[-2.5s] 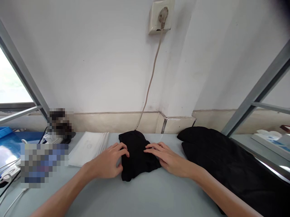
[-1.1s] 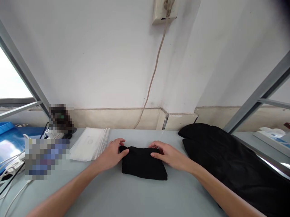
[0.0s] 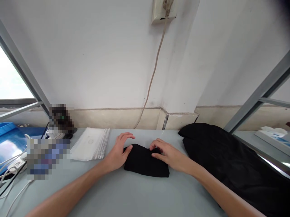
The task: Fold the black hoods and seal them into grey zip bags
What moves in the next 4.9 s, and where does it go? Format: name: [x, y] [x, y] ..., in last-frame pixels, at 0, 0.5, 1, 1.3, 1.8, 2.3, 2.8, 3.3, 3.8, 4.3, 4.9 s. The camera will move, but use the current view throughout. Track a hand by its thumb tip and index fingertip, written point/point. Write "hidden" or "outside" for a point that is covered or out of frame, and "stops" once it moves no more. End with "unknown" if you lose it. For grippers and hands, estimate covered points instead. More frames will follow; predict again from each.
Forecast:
black hood: [145, 161] [137, 160] [139, 154] [139, 154] [140, 153] [139, 154] [143, 161] [144, 170] [147, 166] [148, 166] [150, 173]
frosted grey zip bag: [89, 143] [89, 143] [89, 143] [89, 143] [89, 143] [89, 143] [89, 143] [89, 143] [89, 143] [89, 147] [121, 174]
left hand: [132, 145]/[135, 140] [130, 149]/[133, 145] [137, 160]/[135, 145] [136, 159]/[134, 144] [137, 163]/[139, 148] [135, 161]/[137, 148] [132, 148]/[126, 140] [136, 152]/[134, 151] [106, 132]/[106, 132] [99, 139]/[97, 137] [132, 150]/[129, 153]
right hand: [152, 153]/[151, 152] [142, 163]/[136, 148] [143, 160]/[141, 144] [139, 163]/[135, 145] [141, 157]/[140, 142] [140, 158]/[141, 143] [144, 152]/[145, 150] [140, 156]/[141, 150] [143, 149]/[145, 155] [142, 150]/[147, 156] [143, 152]/[141, 156]

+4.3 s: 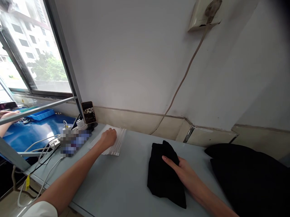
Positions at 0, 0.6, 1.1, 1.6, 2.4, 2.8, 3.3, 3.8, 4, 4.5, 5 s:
black hood: [165, 174] [168, 182] [171, 197] [174, 193] [161, 153] [161, 144] [177, 145] [170, 157] [168, 158] [172, 160] hidden
frosted grey zip bag: [107, 140] [138, 173] [144, 158] [151, 152] [141, 137] [142, 137] [157, 149] [156, 158] [156, 157] [162, 156] [171, 180]
left hand: [117, 136]/[115, 133] [150, 154]/[147, 155] [157, 166]/[158, 167] [145, 146]/[144, 143] [144, 140]/[140, 142] [146, 139]/[144, 140] [155, 149]/[156, 150] [152, 143]/[154, 149] [152, 143]/[155, 149] [155, 147]/[157, 151] [161, 157]/[165, 163]
right hand: [161, 156]/[165, 164] [163, 159]/[158, 162] [154, 174]/[152, 176] [160, 159]/[153, 160] [168, 149]/[164, 149] [169, 150]/[172, 153] [177, 146]/[175, 143] [170, 149]/[164, 147] [168, 153]/[163, 149] [168, 152]/[165, 152] [164, 165]/[159, 159]

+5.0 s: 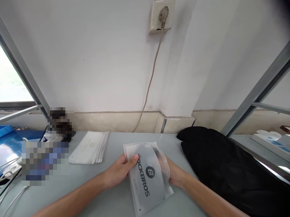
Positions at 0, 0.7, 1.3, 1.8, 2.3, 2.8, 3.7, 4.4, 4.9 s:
frosted grey zip bag: [148, 177] [147, 170] [140, 166] [142, 160] [134, 155] [127, 145] [150, 202] [144, 167] [143, 148]
left hand: [139, 155]/[145, 160] [145, 165]/[145, 160] [139, 157]/[138, 154] [140, 158]/[139, 151] [136, 153]/[135, 151] [126, 140]/[124, 138] [142, 164]/[139, 167] [129, 150]/[125, 155] [127, 144]/[125, 141]
right hand: [143, 162]/[139, 157] [143, 158]/[141, 158] [144, 160]/[138, 151] [143, 163]/[137, 141] [142, 158]/[138, 140] [143, 151]/[142, 149] [138, 170]/[145, 175] [153, 140]/[156, 148] unknown

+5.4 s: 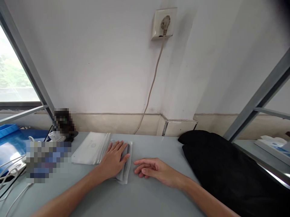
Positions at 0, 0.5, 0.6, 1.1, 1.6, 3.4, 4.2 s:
frosted grey zip bag: [120, 162] [117, 153] [117, 153] [116, 150] stops
black hood: [228, 167] [228, 167] [228, 167] [228, 167] [228, 167] [228, 167] [236, 173]
left hand: [127, 153]/[127, 143] [127, 147]/[127, 138] [127, 146]/[126, 138] unknown
right hand: [140, 169]/[134, 165] [139, 166]/[135, 168] [138, 166]/[135, 169] [139, 167]/[136, 169] [138, 166]/[135, 169] [138, 166]/[135, 170] [198, 137]/[198, 133]

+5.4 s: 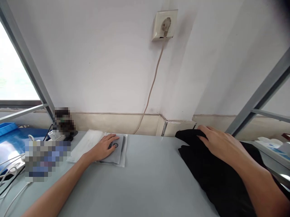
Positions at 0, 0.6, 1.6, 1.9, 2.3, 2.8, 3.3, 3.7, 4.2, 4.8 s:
black hood: [224, 168] [161, 172] [152, 171] [153, 168] [153, 171] [157, 179] [157, 193] [157, 188] [156, 185] [154, 185]
left hand: [116, 145]/[120, 139] [127, 143]/[135, 144] [146, 193]/[146, 164] [147, 185]/[145, 160] [145, 193]/[150, 179] outside/[155, 181] [151, 207]/[159, 192] [141, 170]/[146, 159] [141, 172]/[144, 151] [136, 147]/[136, 143]
right hand: [199, 136]/[197, 135] [162, 135]/[163, 135] [160, 144]/[160, 136] [168, 174]/[164, 157] [163, 157]/[163, 159] [162, 169]/[158, 146] [158, 151]/[161, 151] [157, 148]/[161, 151] [157, 152]/[154, 147] [158, 145]/[160, 147]

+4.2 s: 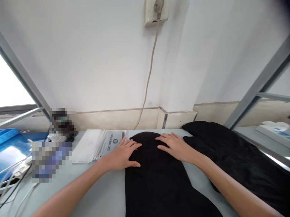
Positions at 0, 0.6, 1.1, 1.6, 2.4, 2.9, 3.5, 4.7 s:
black hood: [158, 180] [157, 179] [161, 180] [154, 162] [156, 159] [154, 155] [151, 151] [147, 146]
left hand: [143, 167]/[145, 145] [137, 142]/[137, 139] [137, 142]/[135, 142] [136, 154]/[137, 146] [141, 147]/[144, 150] [140, 157]/[145, 152] [148, 180]/[142, 165] [135, 139]/[132, 144]
right hand: [158, 145]/[155, 141] [159, 138]/[162, 140] [162, 140]/[168, 142] [174, 148]/[172, 151] [163, 142]/[158, 137] [160, 146]/[159, 144] [172, 174]/[165, 163] [162, 152]/[162, 156]

